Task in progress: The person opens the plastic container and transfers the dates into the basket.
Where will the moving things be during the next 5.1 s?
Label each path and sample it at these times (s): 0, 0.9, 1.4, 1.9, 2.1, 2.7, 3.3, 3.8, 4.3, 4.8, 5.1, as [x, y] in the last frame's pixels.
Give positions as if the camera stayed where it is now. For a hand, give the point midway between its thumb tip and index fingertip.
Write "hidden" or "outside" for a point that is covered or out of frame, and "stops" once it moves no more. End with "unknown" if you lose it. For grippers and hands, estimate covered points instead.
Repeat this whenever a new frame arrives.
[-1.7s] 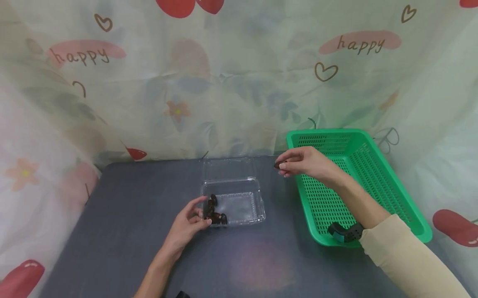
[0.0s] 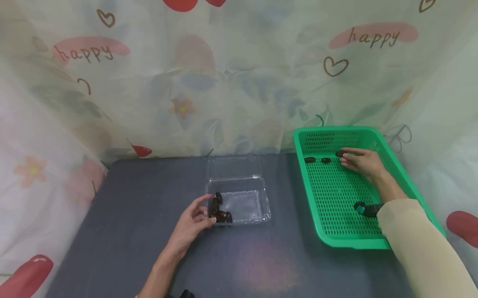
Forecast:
right hand: [340, 152] [337, 157] [335, 150] [321, 140] [313, 141] [281, 152] [247, 168] [231, 178] [227, 195] [228, 208] [230, 212]

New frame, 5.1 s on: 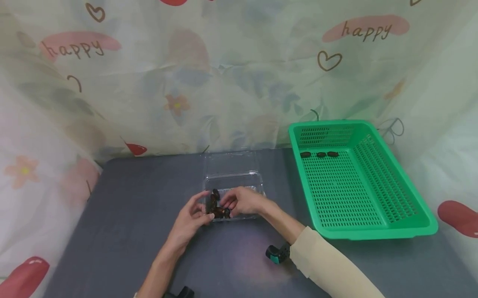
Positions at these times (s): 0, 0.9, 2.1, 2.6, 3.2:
dark brown date: [227, 213] [226, 211] [227, 197] [241, 184] [267, 156]
right hand: [227, 208] [227, 210] [226, 192] [243, 180] [270, 153]

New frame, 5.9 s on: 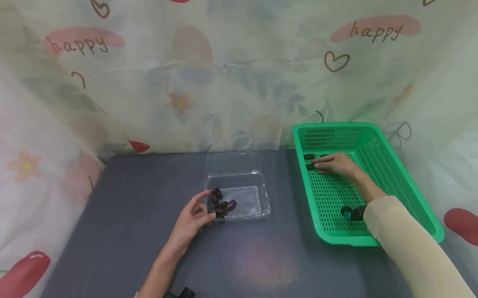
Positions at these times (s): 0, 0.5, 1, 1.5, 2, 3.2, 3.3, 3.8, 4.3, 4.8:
right hand: [312, 163] [315, 157] [307, 143] [296, 140] [276, 146] [235, 179] [235, 182] [232, 192] [234, 199] [231, 203]

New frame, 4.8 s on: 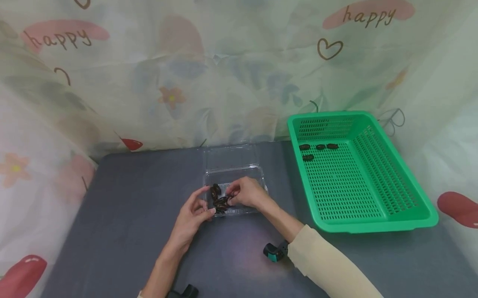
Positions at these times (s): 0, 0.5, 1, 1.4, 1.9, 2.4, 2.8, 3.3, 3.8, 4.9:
dark brown date: [230, 199] [226, 197] [221, 187] [224, 176] [249, 155] [276, 150] [296, 145] [312, 140] [322, 140] [323, 156]
right hand: [229, 197] [225, 198] [220, 183] [224, 174] [249, 154] [276, 148] [294, 142] [310, 137] [321, 139] [324, 153]

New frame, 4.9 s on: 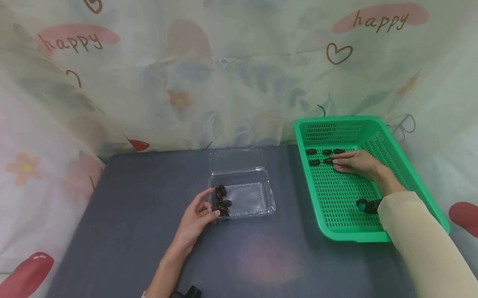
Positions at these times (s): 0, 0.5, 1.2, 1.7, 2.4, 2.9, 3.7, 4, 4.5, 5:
right hand: [331, 158] [330, 152] [309, 134] [284, 138] [247, 156] [235, 178] [229, 196] [229, 201] [227, 202] [225, 192]

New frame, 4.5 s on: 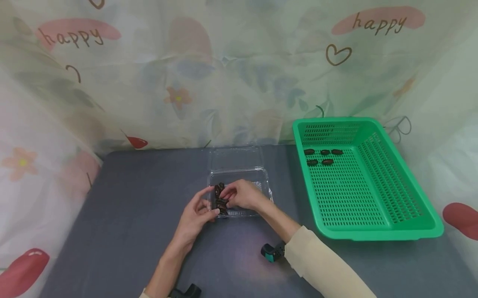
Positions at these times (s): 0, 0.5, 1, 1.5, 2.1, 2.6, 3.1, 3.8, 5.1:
dark brown date: [223, 199] [221, 195] [222, 188] [245, 176] [280, 165] [305, 158] [325, 148] [337, 150] [333, 157]
right hand: [226, 200] [224, 191] [225, 187] [247, 174] [282, 164] [306, 154] [326, 146] [339, 146] [336, 155]

